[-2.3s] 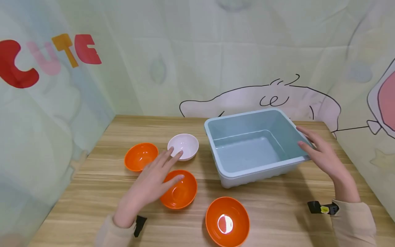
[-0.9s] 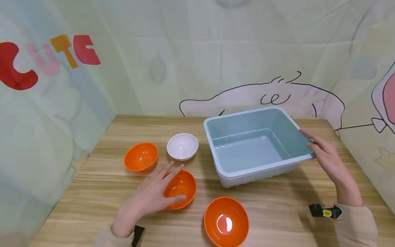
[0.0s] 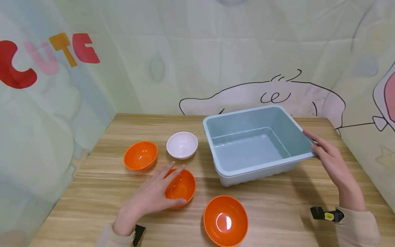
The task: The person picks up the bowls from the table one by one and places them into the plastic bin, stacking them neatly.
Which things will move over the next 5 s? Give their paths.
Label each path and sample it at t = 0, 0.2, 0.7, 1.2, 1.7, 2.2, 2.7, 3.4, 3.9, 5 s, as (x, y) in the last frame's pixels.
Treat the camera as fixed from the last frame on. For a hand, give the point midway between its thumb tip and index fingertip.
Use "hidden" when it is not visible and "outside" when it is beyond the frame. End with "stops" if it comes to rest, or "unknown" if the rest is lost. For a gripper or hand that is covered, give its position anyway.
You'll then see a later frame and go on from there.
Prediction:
orange plastic bowl: (177, 188) (177, 188) (177, 188) (177, 188) (177, 187) (177, 187) (178, 182) (173, 173) (179, 164) (203, 149)
left hand: (178, 182) (180, 183) (181, 186) (182, 186) (182, 187) (182, 186) (183, 182) (179, 172) (184, 165) (207, 151)

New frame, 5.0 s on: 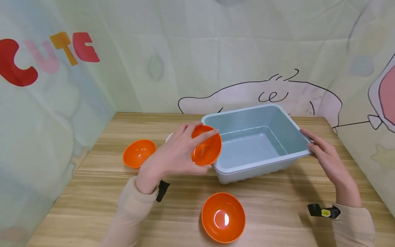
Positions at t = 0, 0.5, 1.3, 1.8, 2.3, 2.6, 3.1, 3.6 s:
orange plastic bowl: (201, 146) (210, 140) (223, 130) (230, 126) (241, 125) (247, 124) (252, 125) (258, 127)
left hand: (205, 148) (213, 142) (226, 133) (233, 129) (244, 127) (250, 126) (257, 127) (263, 129)

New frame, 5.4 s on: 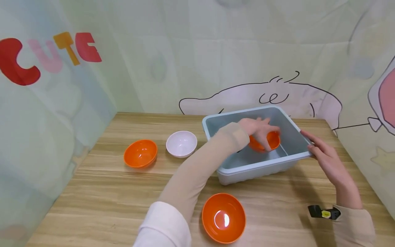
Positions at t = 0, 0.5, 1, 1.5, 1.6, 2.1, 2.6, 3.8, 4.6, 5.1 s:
left hand: (266, 142) (266, 145) (265, 144) (264, 145) (264, 145) (264, 147) (263, 147) (269, 134) (280, 126) (283, 131)

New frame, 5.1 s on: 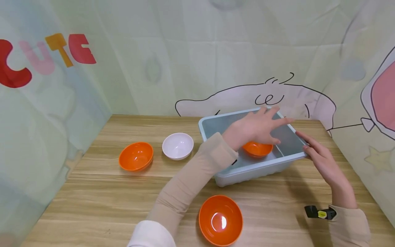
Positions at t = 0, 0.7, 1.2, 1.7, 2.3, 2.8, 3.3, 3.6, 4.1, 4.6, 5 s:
left hand: (278, 132) (274, 140) (271, 146) (265, 161) (258, 182) (252, 197) (245, 215) (239, 222) (228, 229) (225, 228) (227, 231)

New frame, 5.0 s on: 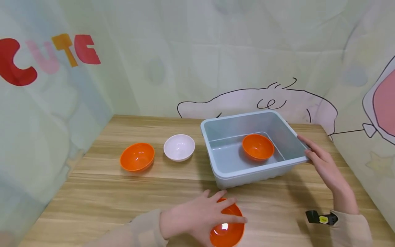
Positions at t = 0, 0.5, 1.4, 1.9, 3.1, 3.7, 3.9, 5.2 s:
orange plastic bowl: (222, 223) (222, 223) (224, 224) (232, 223) (269, 185) (265, 142) (262, 138) (262, 132)
left hand: (228, 234) (231, 237) (232, 238) (239, 237) (274, 199) (275, 151) (272, 146) (268, 138)

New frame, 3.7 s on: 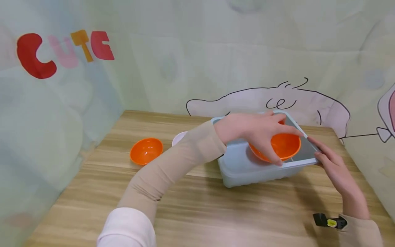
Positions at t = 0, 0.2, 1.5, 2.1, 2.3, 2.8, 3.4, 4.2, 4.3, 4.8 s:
orange plastic bowl: (275, 141) (272, 138) (272, 132) (270, 137) (270, 139) (268, 142) (269, 144) stops
left hand: (285, 151) (281, 146) (277, 138) (276, 141) (275, 143) (272, 146) (273, 147) (271, 149) stops

